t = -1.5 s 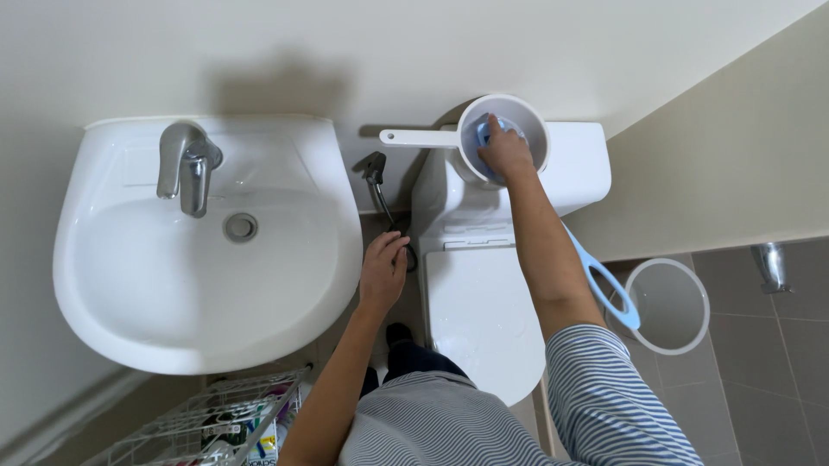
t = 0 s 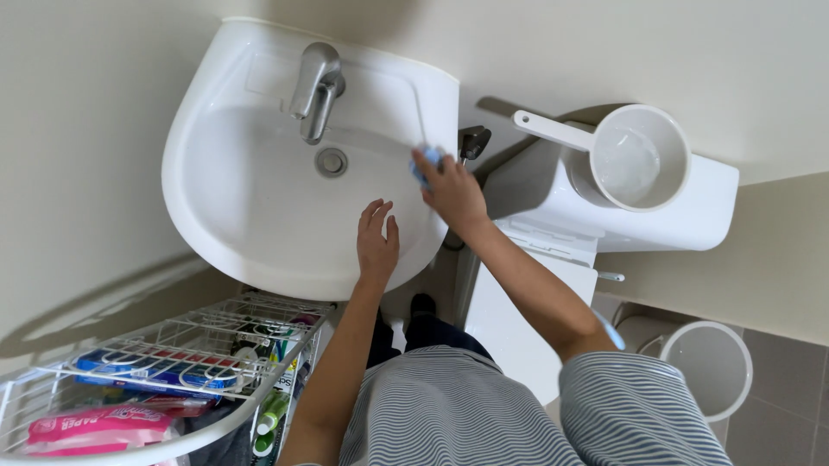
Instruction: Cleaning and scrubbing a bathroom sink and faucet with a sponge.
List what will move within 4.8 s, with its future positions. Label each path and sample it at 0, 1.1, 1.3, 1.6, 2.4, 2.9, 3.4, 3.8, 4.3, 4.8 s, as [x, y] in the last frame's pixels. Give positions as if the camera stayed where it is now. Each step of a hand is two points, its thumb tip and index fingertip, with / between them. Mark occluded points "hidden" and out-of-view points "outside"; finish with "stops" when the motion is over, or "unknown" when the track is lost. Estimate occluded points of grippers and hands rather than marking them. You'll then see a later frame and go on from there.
blue long-handled scrub brush: [426, 163] [451, 179] [466, 155] [426, 139] [347, 111] [359, 106] [361, 103] [358, 98] [365, 106] [354, 113]
left hand: [391, 219]/[390, 204] [383, 220]/[383, 208] [385, 222]/[385, 210] [374, 222]/[374, 209] [329, 200]/[329, 188] [329, 183]/[330, 170] [344, 157]/[324, 127] [346, 150]/[320, 121] stops
right hand: [424, 190]/[416, 147] [447, 190]/[462, 149] [459, 159]/[482, 123] [420, 157]/[434, 111] [345, 125]/[356, 75] [352, 114]/[368, 72] [353, 100]/[375, 73] [352, 92]/[367, 66] [360, 97]/[370, 74] [351, 101]/[355, 79]

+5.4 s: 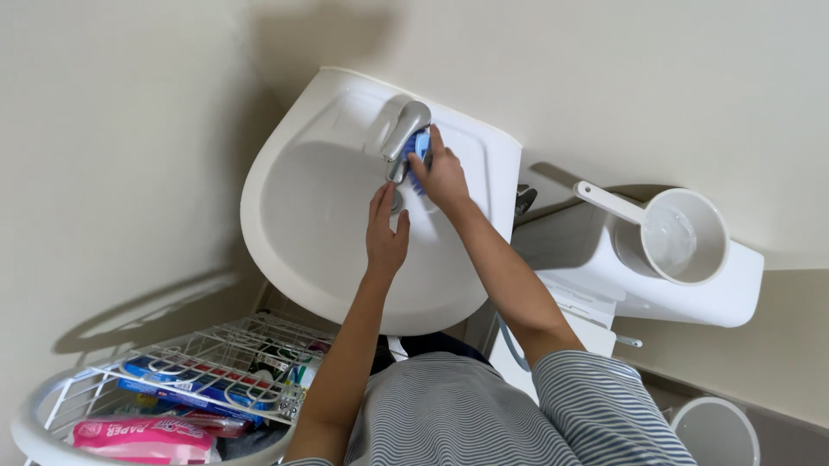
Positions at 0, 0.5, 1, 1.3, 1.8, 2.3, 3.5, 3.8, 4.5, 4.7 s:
blue long-handled scrub brush: [418, 150] [412, 150] [418, 142] [434, 119] [434, 115] [446, 120] [433, 146] [430, 145] [434, 137] [428, 162]
left hand: [404, 212]/[392, 184] [401, 217]/[390, 191] [398, 208]/[379, 176] [413, 202]/[393, 165] [409, 201]/[388, 164] [409, 206]/[386, 169] [395, 217]/[383, 195] [398, 219]/[387, 198] [401, 221]/[393, 202] [400, 221]/[393, 203]
right hand: [410, 157]/[435, 125] [400, 169]/[431, 140] [405, 162]/[438, 117] [420, 132]/[458, 93] [419, 131]/[457, 92] [432, 125]/[472, 105] [422, 165]/[459, 127] [421, 170]/[452, 126] [427, 159]/[454, 115] [424, 187]/[443, 136]

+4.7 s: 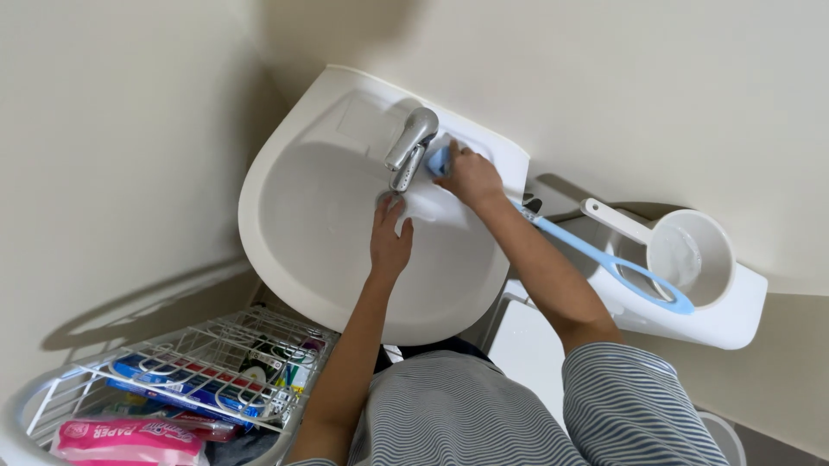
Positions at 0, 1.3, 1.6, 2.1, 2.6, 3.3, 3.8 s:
blue long-handled scrub brush: [439, 162] [453, 171] [472, 158] [491, 161] [518, 187] [543, 188] [536, 177]
left hand: [409, 221]/[402, 202] [416, 228]/[411, 211] [420, 227]/[416, 211] [424, 225]/[422, 209] [431, 223]/[428, 207] [463, 229]/[462, 212] [466, 232]/[465, 216]
right hand: [435, 187]/[456, 136] [445, 192]/[476, 151] [459, 177]/[497, 141] [478, 172]/[519, 145] [505, 197]/[543, 174] [532, 194]/[572, 176] [521, 191]/[566, 167]

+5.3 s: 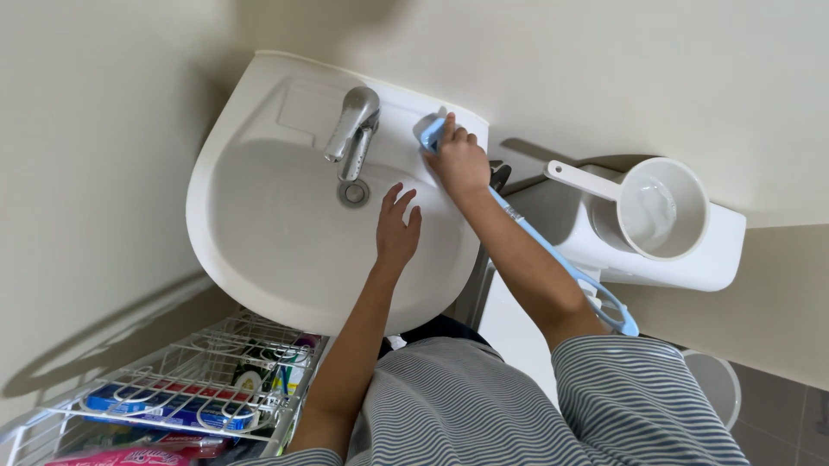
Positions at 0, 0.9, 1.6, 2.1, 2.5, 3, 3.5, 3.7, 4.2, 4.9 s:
blue long-handled scrub brush: [434, 135] [483, 143] [387, 133] [398, 117] [415, 139] [383, 110] [435, 151] [421, 139] [374, 158] [411, 116]
left hand: [417, 210]/[414, 193] [382, 210]/[380, 195] [360, 216]/[357, 201] [360, 217]/[356, 201] [361, 215]/[357, 199] [365, 215]/[363, 200] [372, 219]/[368, 204] [370, 222]/[367, 208] [364, 224]/[362, 210] [361, 227]/[358, 213]
right hand: [426, 157]/[455, 114] [471, 141]/[500, 139] [381, 155]/[405, 107] [390, 144]/[416, 98] [409, 164]/[431, 113] [386, 136]/[401, 83] [422, 167]/[454, 130] [412, 162]/[445, 121] [372, 179]/[396, 134] [399, 138]/[426, 96]

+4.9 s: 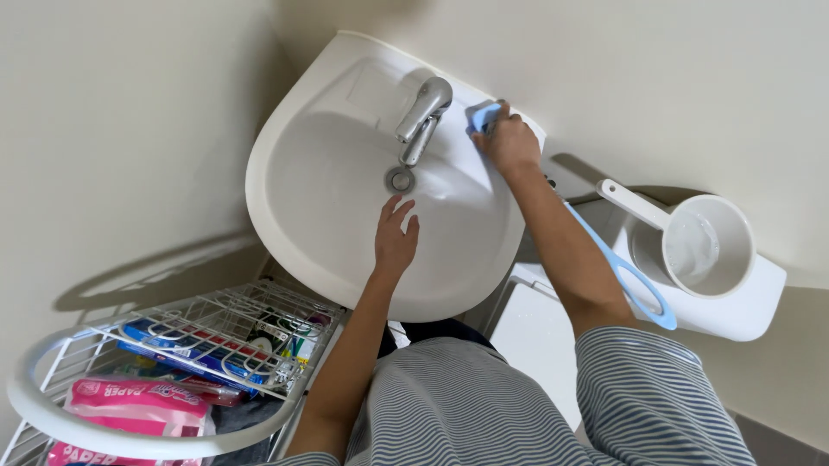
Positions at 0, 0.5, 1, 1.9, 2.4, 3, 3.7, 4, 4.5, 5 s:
blue long-handled scrub brush: [484, 119] [491, 126] [536, 181] [530, 207] [527, 236] [527, 260] [469, 314] [504, 308] [454, 317] [367, 331]
left hand: [415, 219]/[414, 204] [419, 224]/[418, 210] [441, 228]/[442, 214] [443, 232]/[443, 217] [437, 249]/[436, 235] [427, 280]/[426, 264] [421, 319]/[422, 300] [414, 326]/[416, 307] [387, 330]/[386, 311] [328, 330]/[321, 313]
right hand: [468, 139]/[503, 101] [482, 149]/[513, 103] [523, 182]/[560, 169] [517, 221]/[549, 194] [512, 251]/[546, 223] [504, 272]/[545, 247] [457, 330]/[497, 305] [482, 315]/[526, 299] [439, 334]/[475, 303] [372, 352]/[379, 315]

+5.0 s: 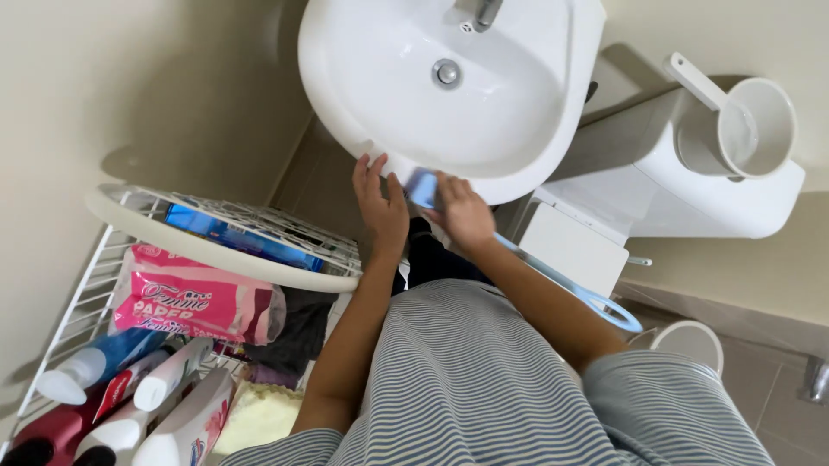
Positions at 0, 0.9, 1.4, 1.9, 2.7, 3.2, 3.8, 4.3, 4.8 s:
blue long-handled scrub brush: [425, 189] [382, 152] [377, 159] [376, 154] [320, 73] [321, 38] [336, 39] [338, 67] [381, 103]
left hand: [392, 175]/[385, 157] [379, 172]/[373, 159] [371, 170]/[361, 157] [358, 172]/[346, 160] [359, 168]/[348, 158] [357, 164]/[346, 157] [376, 133]/[361, 120] [376, 113]/[355, 101] [392, 129]/[369, 118]
right hand: [426, 213]/[441, 170] [389, 176]/[396, 123] [393, 177]/[378, 133] [387, 175]/[373, 122] [332, 96]/[325, 37] [330, 72]/[330, 16] [336, 66]/[343, 2] [336, 92]/[346, 35] [374, 105]/[395, 116]

